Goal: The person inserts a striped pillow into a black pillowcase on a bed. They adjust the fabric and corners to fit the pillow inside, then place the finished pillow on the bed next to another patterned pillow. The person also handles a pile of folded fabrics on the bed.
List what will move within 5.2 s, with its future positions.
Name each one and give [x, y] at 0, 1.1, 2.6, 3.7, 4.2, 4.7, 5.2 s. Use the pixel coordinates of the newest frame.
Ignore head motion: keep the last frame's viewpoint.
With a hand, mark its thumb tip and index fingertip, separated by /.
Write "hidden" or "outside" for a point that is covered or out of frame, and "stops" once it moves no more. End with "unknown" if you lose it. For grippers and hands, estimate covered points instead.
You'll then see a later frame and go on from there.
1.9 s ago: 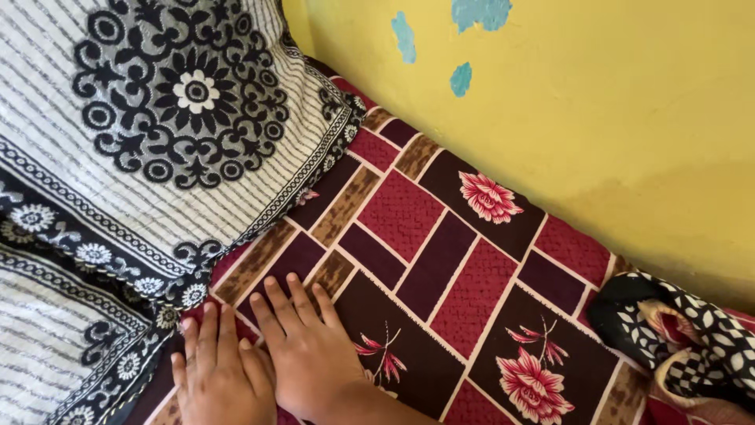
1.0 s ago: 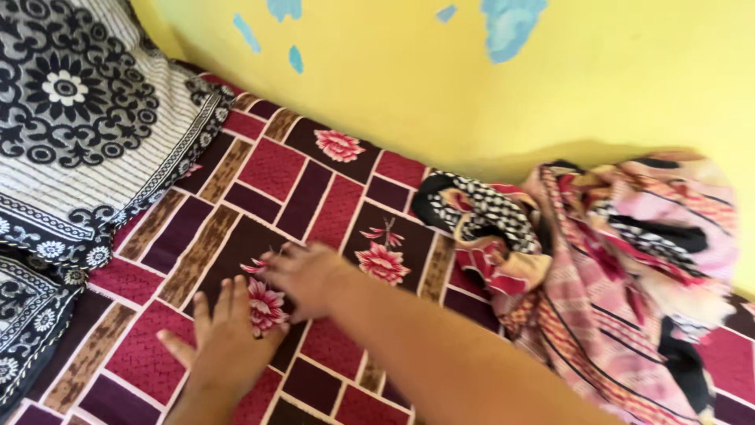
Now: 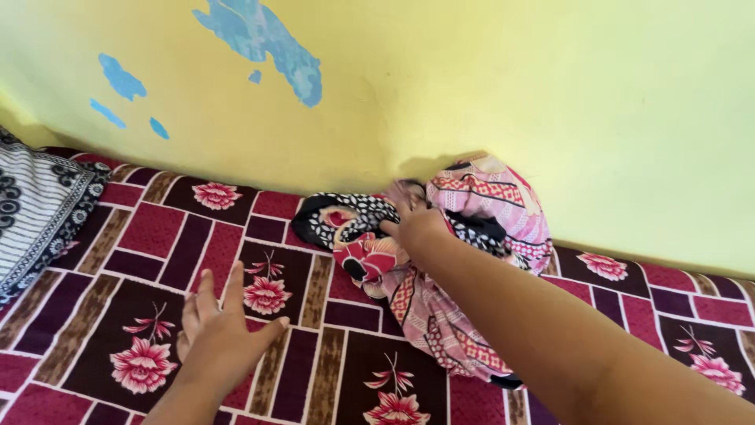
pink and black floral cloth: [454, 260] [76, 272] outside [70, 350] [19, 362] [30, 345] outside
left hand: [286, 327]/[236, 263] outside outside outside outside outside unknown
right hand: [420, 263]/[386, 226] outside outside [30, 313]/outside outside outside outside

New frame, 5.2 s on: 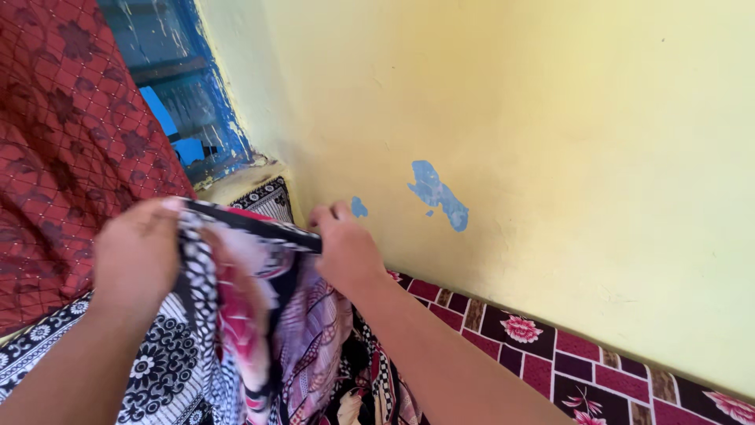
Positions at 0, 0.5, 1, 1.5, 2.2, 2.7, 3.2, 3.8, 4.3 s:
pink and black floral cloth: [283, 319] [288, 319] [285, 325] [274, 332] [321, 341] [302, 325] [293, 311] [293, 316] [304, 301]
left hand: [170, 208]/[177, 207] [138, 235]/[134, 241] [169, 235]/[186, 219] [58, 314]/[44, 304] [322, 278]/[304, 206] [252, 276]/[247, 267] [219, 253]/[240, 246] [183, 212]/[176, 231] [288, 209]/[287, 184]
right hand: [326, 245]/[314, 222] [363, 209]/[364, 205] [324, 256]/[325, 234] [367, 239]/[381, 232] [279, 254]/[298, 233] [324, 249]/[321, 241] [303, 230]/[303, 227] [310, 272]/[319, 283] [303, 225]/[307, 223]

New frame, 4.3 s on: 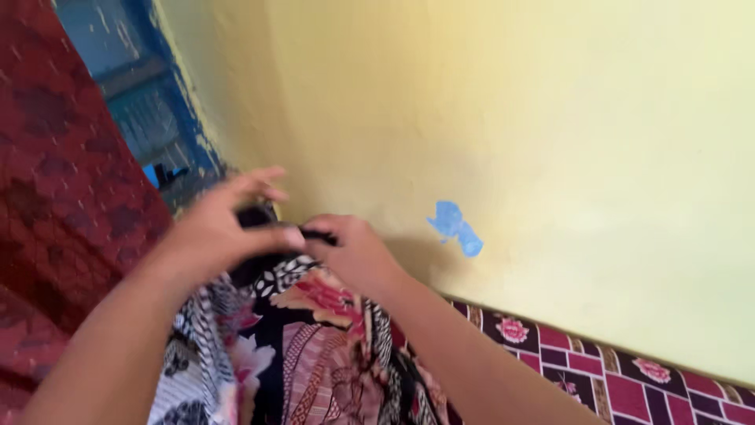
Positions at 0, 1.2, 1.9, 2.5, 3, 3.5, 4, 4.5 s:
pink and black floral cloth: [313, 342] [140, 362] outside [180, 371] [250, 357] [273, 294] [271, 276] [254, 359]
left hand: [287, 232]/[278, 193] outside [157, 375]/[114, 334] outside [154, 239]/[181, 173] outside outside/[10, 165] [96, 398]/[164, 325]
right hand: [302, 245]/[303, 239] [322, 309]/[325, 296] [154, 318]/[163, 305] [239, 287]/[232, 258] [193, 224]/[192, 200] [394, 227]/[375, 219] [426, 167]/[415, 170] [169, 256]/[206, 220]

